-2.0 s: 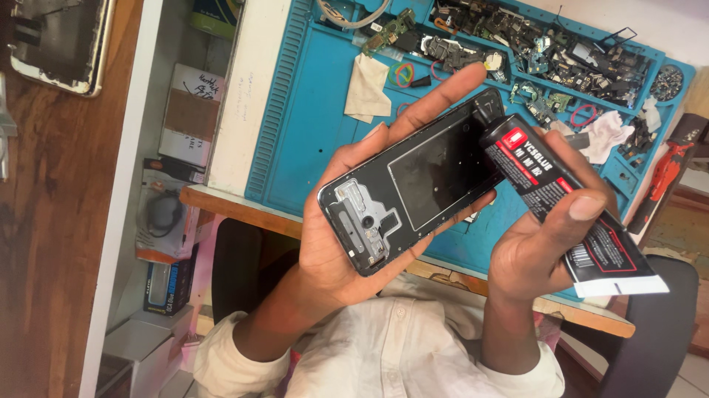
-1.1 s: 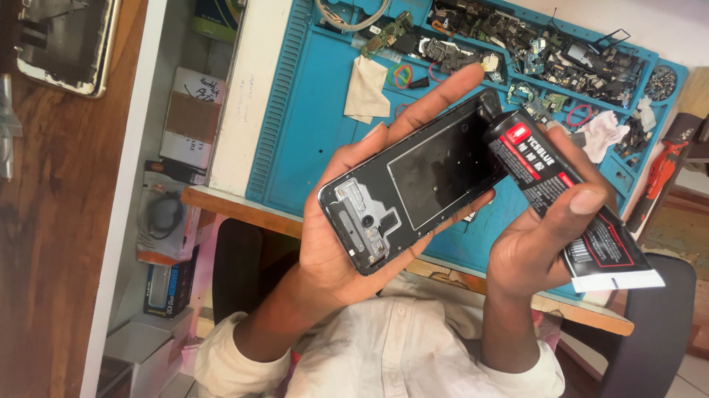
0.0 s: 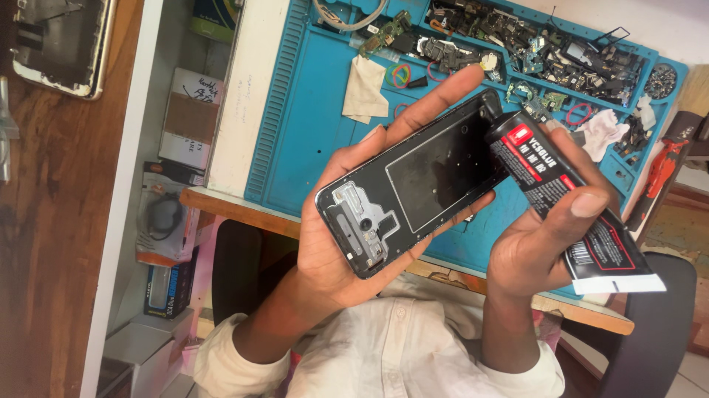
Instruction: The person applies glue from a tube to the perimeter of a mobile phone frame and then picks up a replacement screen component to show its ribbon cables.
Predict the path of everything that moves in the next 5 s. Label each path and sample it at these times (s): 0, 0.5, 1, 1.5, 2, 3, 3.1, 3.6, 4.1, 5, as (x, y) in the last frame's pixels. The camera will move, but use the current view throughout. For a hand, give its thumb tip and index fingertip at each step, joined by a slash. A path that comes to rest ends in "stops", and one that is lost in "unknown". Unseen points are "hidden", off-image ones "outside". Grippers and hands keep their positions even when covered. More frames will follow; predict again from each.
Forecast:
black phone frame: (411, 184) (412, 185) (414, 185) (410, 182) (439, 200) (436, 214) stops
black and red glue tube: (567, 198) (572, 195) (575, 196) (579, 202) (640, 229) (567, 248) (570, 248) (580, 250) (576, 250) (592, 252)
left hand: (375, 122)/(463, 79) (375, 122)/(463, 79) (376, 125)/(461, 80) (372, 136)/(456, 77) (390, 192)/(438, 77) (403, 145)/(482, 80) (403, 145)/(482, 80) (401, 146)/(477, 79) (406, 146)/(482, 82) (397, 141)/(475, 78)
right hand: (594, 198)/(557, 153) (599, 196)/(564, 151) (605, 197)/(569, 152) (612, 205)/(573, 161) (699, 271)/(643, 182) (606, 269)/(582, 183) (607, 268)/(584, 187) (624, 272)/(591, 190) (617, 269)/(586, 188) (641, 272)/(604, 191)

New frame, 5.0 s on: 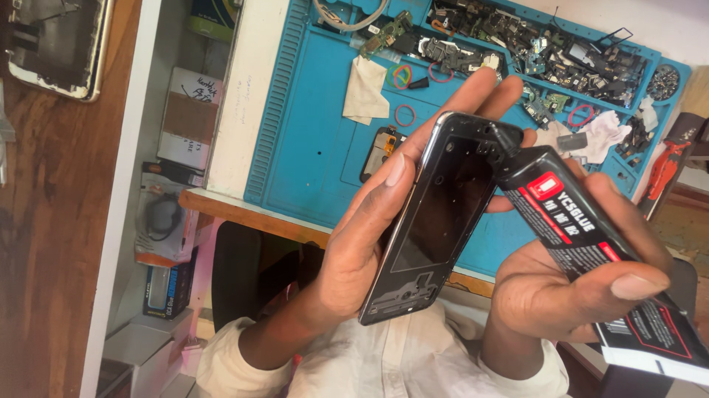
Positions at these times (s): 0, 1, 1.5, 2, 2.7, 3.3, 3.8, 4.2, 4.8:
black and red glue tube: (596, 256) (586, 256) (604, 264) (637, 262) (592, 262) (592, 266) (621, 261) (610, 268) (607, 269)
left hand: (398, 145)/(478, 80) (403, 157)/(476, 91) (395, 155)/(472, 91) (387, 139)/(468, 71) (402, 177)/(480, 99) (402, 177)/(480, 98) (382, 158)/(464, 78) (392, 178)/(474, 92) (394, 179)/(472, 91)
right hand: (646, 278)/(608, 194) (623, 282)/(597, 203) (661, 290)/(635, 210) outside/(656, 220) (646, 289)/(614, 205) (633, 293)/(643, 224) (657, 301)/(698, 246) (603, 272)/(662, 289) (607, 280)/(680, 281)

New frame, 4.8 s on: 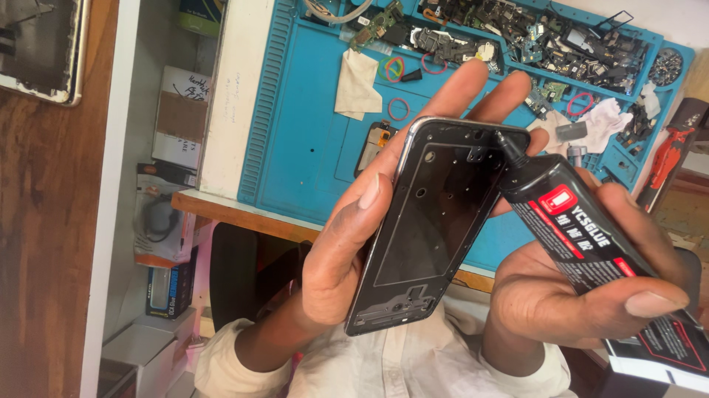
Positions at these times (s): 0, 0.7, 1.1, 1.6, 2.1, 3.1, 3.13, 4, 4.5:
black phone frame: (432, 226) (427, 231) (433, 261) (415, 221) (373, 151) (331, 140) (337, 147) (361, 152) (359, 153)
black and red glue tube: (607, 263) (684, 187) (681, 165) (590, 137) (452, 177) (391, 153) (407, 158) (424, 196) (430, 197)
black glue cap with pin: (411, 75) (411, 75) (411, 75) (411, 75) (413, 79) (416, 85) (418, 83) (551, 100) (548, 117)
left hand: (378, 176)/(463, 80) (345, 155)/(437, 65) (344, 141)/(444, 66) (426, 164)/(465, 122) (429, 214)/(424, 143) (381, 171)/(381, 149) (390, 174)/(389, 151) (437, 218)/(427, 183) (435, 216)/(425, 185)
right hand: (608, 274)/(684, 275) outside/(678, 165) outside/(661, 158) (657, 150)/(617, 128) (567, 193)/(520, 148) (467, 121)/(449, 69) (458, 123)/(439, 69) (598, 106)/(563, 93) (596, 131)/(554, 111)

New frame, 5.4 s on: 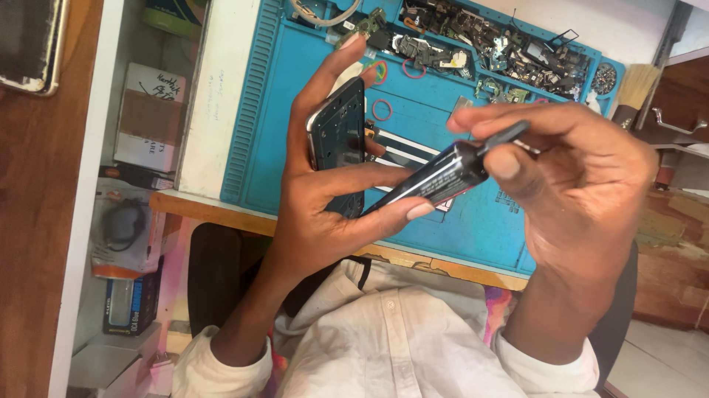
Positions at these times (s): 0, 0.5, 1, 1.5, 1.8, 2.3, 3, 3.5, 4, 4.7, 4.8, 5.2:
black phone frame: (338, 149) (289, 165) (284, 187) (280, 193) stops
black and red glue tube: (430, 185) (545, 155) (530, 136) stops
black glue cap with pin: (506, 135) (597, 79) hidden hidden hidden hidden (539, 76) stops
replacement screen with orange ribbon cable: (401, 155) (401, 155) (401, 155) (388, 160) (396, 166) (415, 183) (435, 199) (485, 225) (503, 228) (526, 241) stops
white adhesive liner strip: hidden (413, 142) (413, 142) (413, 142) (413, 148) (430, 165) (443, 167) hidden hidden hidden hidden hidden
white adhesive liner strip: hidden (412, 155) (412, 155) (412, 155) (414, 161) (429, 178) (441, 187) hidden hidden hidden hidden hidden
left hand: (430, 209)/(421, 164) (296, 124)/(241, 36) (276, 132)/(226, 67) (256, 128)/(239, 69) (225, 148)/(206, 100) (419, 259)/(412, 258) (443, 203)/(430, 141) (447, 209)/(461, 137) (452, 211)/(472, 145) (461, 215)/(476, 144) (460, 218)/(476, 144) (464, 210)/(471, 142)
right hand: (488, 165)/(492, 124) (579, 107)/(573, 82) (492, 122)/(535, 80) (421, 207)/(438, 145) (423, 210)/(443, 147) (432, 228)/(451, 167) (461, 217)/(485, 158) (478, 171)/(490, 154) (480, 177)/(496, 157) (483, 191)/(508, 171) (482, 190)/(506, 170) (479, 182)/(499, 162)

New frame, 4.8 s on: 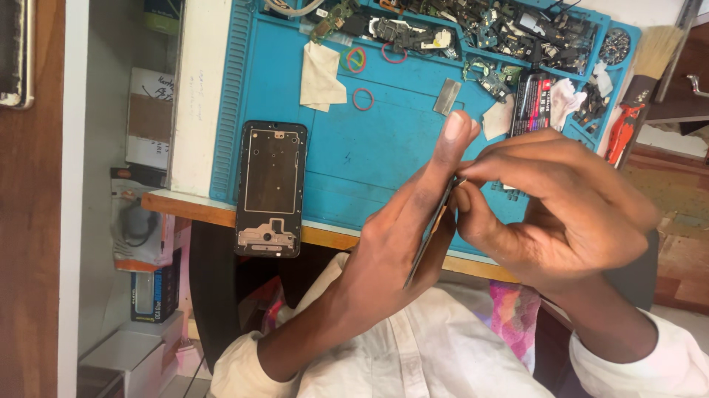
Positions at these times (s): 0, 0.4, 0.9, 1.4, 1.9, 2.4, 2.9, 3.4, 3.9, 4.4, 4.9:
replacement screen with orange ribbon cable: (433, 229) (427, 228) (430, 231) (429, 231) (438, 233) (446, 226) (446, 231) (342, 162) (393, 172) (414, 180) (449, 162)
white adhesive liner strip: hidden hidden hidden hidden hidden hidden (479, 200) (651, 135) (647, 127) (643, 119) (643, 119)
white adhesive liner strip: hidden hidden hidden hidden hidden hidden hidden (369, 146) (430, 176) (444, 182) (466, 194)
left hand: (446, 210)/(444, 133) (450, 201)/(440, 130) (446, 206)/(441, 136) (451, 209)/(440, 136) (460, 200)/(455, 139) (478, 233)/(496, 181) (474, 224)/(455, 149) (365, 159)/(270, 59) (420, 192)/(419, 125) (449, 203)/(386, 84) (425, 170)/(475, 144)
right hand: (456, 180)/(482, 158) (456, 172)/(478, 150) (454, 181)/(480, 155) (460, 174)/(476, 153) (458, 183)/(485, 166) (442, 222)/(499, 178) (482, 188)/(500, 168) (586, 155)/(599, 137) (552, 156)/(521, 121) (510, 154)/(422, 147) (514, 179)/(445, 158)

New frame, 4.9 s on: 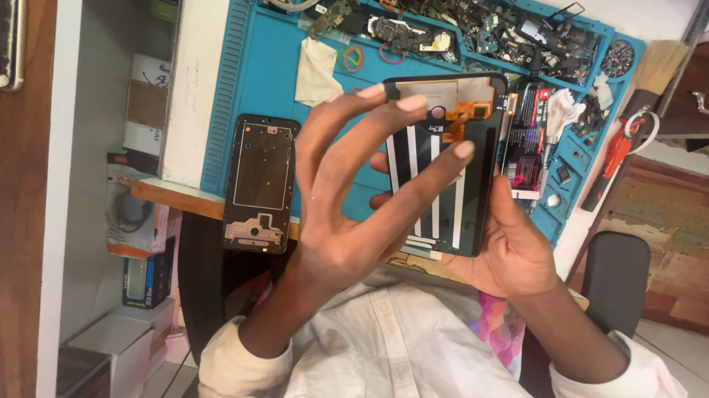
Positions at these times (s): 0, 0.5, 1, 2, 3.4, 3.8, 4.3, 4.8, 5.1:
replacement screen with orange ribbon cable: (443, 166) (435, 170) (431, 175) (419, 181) (474, 132) (465, 134) (464, 143) (456, 139) (449, 153)
white adhesive liner strip: (459, 199) (455, 206) (453, 211) (442, 216) (672, 311) (510, 185) hidden hidden hidden
left hand: (413, 173)/(462, 150) (432, 170)/(459, 165) (441, 182)/(455, 176) (435, 181)/(437, 171) (651, 238)/(671, 240) (455, 222)/(462, 207) (648, 328)/outside (453, 214)/(468, 196) (432, 158)/(440, 134)
right hand: (507, 186)/(438, 162) (497, 188)/(448, 148) (496, 189)/(439, 155) (482, 196)/(428, 150) (534, 123)/(452, 99) (533, 135)/(445, 116) (523, 138)/(448, 116) (524, 149)/(442, 126) (513, 166)/(443, 156)

